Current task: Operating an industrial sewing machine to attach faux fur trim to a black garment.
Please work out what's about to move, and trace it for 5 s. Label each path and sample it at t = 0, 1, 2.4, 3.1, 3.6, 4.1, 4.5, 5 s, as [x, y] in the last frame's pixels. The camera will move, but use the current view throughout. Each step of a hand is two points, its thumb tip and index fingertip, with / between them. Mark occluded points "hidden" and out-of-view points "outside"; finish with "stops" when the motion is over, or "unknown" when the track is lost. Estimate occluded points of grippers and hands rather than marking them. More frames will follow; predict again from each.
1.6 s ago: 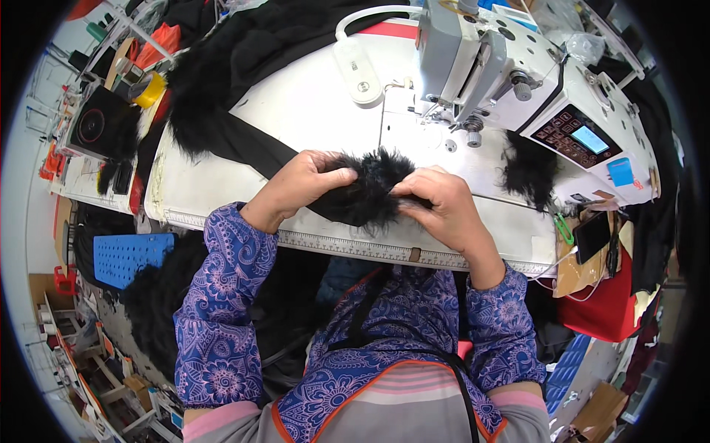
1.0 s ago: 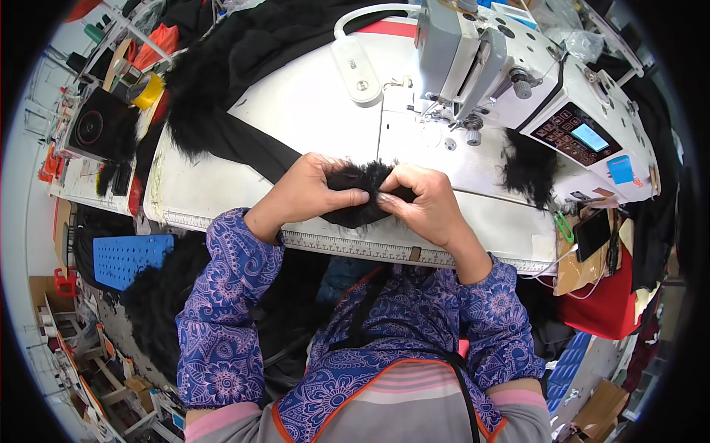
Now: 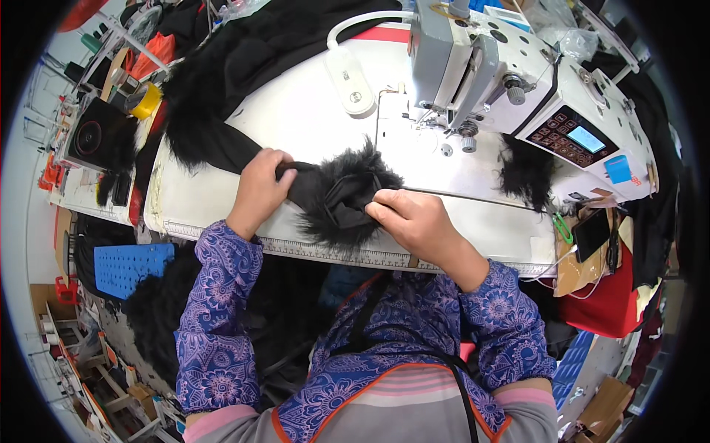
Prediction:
black garment with faux fur trim: [295, 179] [310, 122] [352, 116] [352, 117] [352, 118] [351, 119] [347, 116] [348, 113]
left hand: [292, 170]/[290, 161] [396, 164]/[406, 139] [390, 170]/[401, 160] [390, 166]/[405, 153] [385, 181]/[402, 172] [386, 184]/[397, 176] [389, 183]/[401, 174] [389, 170]/[406, 160]
right hand: [381, 216]/[374, 208] [421, 183]/[415, 168] [426, 179]/[421, 166] [425, 180]/[416, 160] [425, 182]/[423, 172] [424, 182]/[419, 171] [422, 179]/[419, 169] [428, 169]/[428, 161]

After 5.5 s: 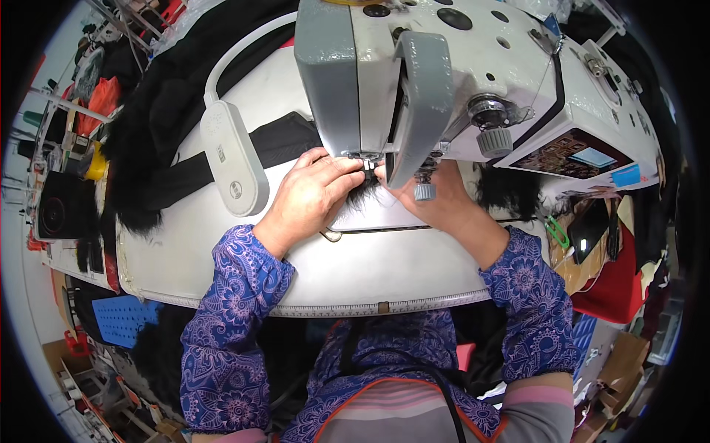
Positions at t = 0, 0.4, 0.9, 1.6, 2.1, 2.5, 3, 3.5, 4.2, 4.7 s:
black garment with faux fur trim: [282, 138] [284, 137] [284, 136] [289, 150] [290, 151] [294, 152] [291, 149] [282, 141] [280, 141] [284, 175]
left hand: [346, 192]/[358, 178] [348, 193]/[362, 177] [337, 183]/[350, 165] [339, 209]/[353, 193] [337, 210]/[349, 197] [340, 218]/[357, 201] [338, 218]/[348, 198] [349, 208]/[356, 179] [350, 198]/[357, 171] [351, 208]/[371, 192]
right hand: [388, 183]/[388, 172] [389, 181]/[388, 173] [397, 180]/[389, 169] [389, 195]/[381, 186] [397, 196]/[380, 191] [399, 193]/[381, 190] [402, 194]/[379, 188] [414, 179]/[389, 171] [413, 176]/[392, 165] [397, 197]/[394, 176]

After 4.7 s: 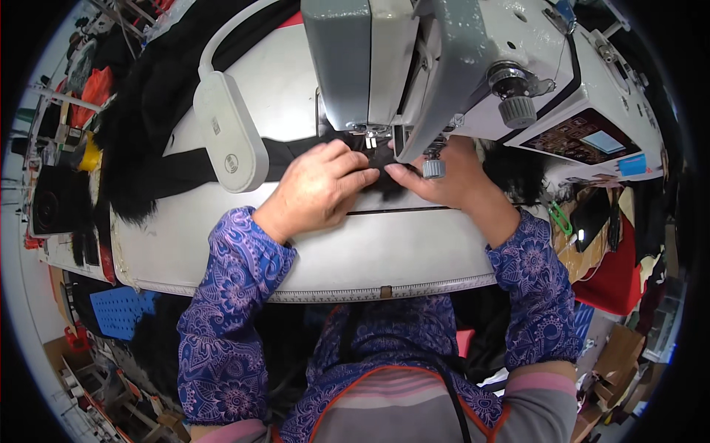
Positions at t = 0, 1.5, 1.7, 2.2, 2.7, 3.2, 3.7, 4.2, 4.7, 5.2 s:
black garment with faux fur trim: [282, 155] [293, 108] [287, 99] [251, 62] [289, 92] [286, 97] [286, 95] stops
left hand: [352, 189]/[372, 172] [336, 209]/[346, 192] [315, 167]/[328, 147] [324, 39]/[331, 26] [323, 167]/[347, 151] [341, 199]/[355, 184] [348, 187]/[360, 172] [332, 187]/[351, 171] [346, 196]/[358, 181] [336, 201]/[359, 181]
right hand: [399, 178]/[396, 157] [391, 192]/[374, 182] [389, 191]/[375, 177] [390, 194]/[386, 188] [383, 208]/[382, 192] [386, 198]/[383, 153] [391, 199]/[383, 159] [395, 194]/[387, 177] [403, 191]/[411, 168] [398, 191]/[402, 171]

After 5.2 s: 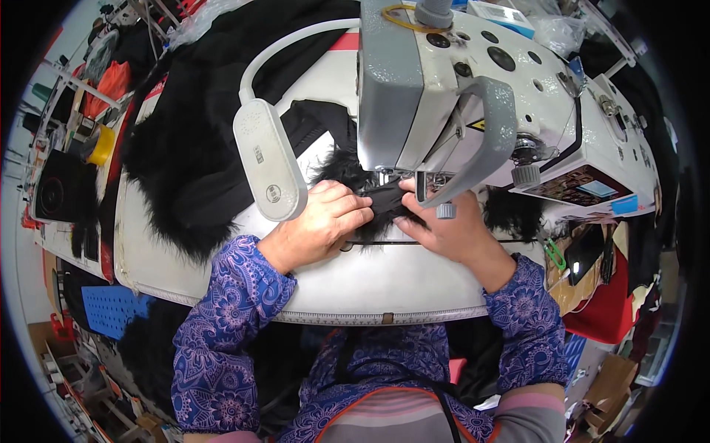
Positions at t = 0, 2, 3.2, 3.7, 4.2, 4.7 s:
left hand: [345, 230]/[370, 212] [351, 232]/[373, 206] [360, 222]/[373, 185] [361, 220]/[383, 198] [359, 215]/[375, 201] [356, 239]/[361, 219]
right hand: [404, 224]/[409, 205] [403, 220]/[397, 207] [405, 201]/[400, 182] [403, 219]/[399, 198] stops

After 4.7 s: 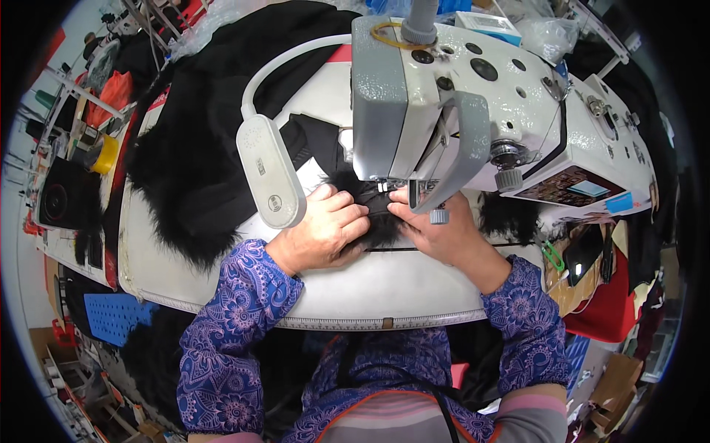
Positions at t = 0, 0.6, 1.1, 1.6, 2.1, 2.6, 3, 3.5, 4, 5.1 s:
left hand: [357, 246]/[361, 226] [351, 218]/[367, 204] [353, 225]/[365, 215] [350, 215]/[362, 201] [344, 227]/[354, 214] [353, 232]/[365, 220] [342, 206]/[356, 192] [345, 215]/[365, 202] [355, 211]/[361, 200] [358, 243]/[364, 222]

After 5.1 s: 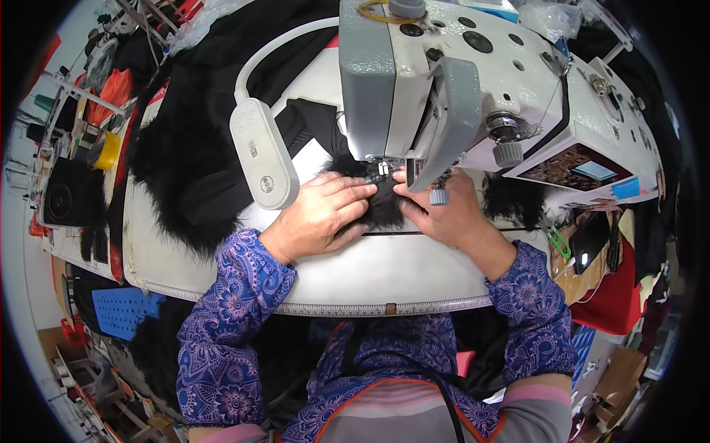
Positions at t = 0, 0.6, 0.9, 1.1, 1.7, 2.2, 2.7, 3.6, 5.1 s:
left hand: [360, 229]/[365, 207] [361, 187]/[359, 175] [373, 200]/[371, 178] [364, 189]/[369, 176] [357, 204]/[370, 178] [364, 204]/[354, 195] [346, 184]/[356, 170] [357, 202]/[373, 186] [359, 193]/[365, 177]

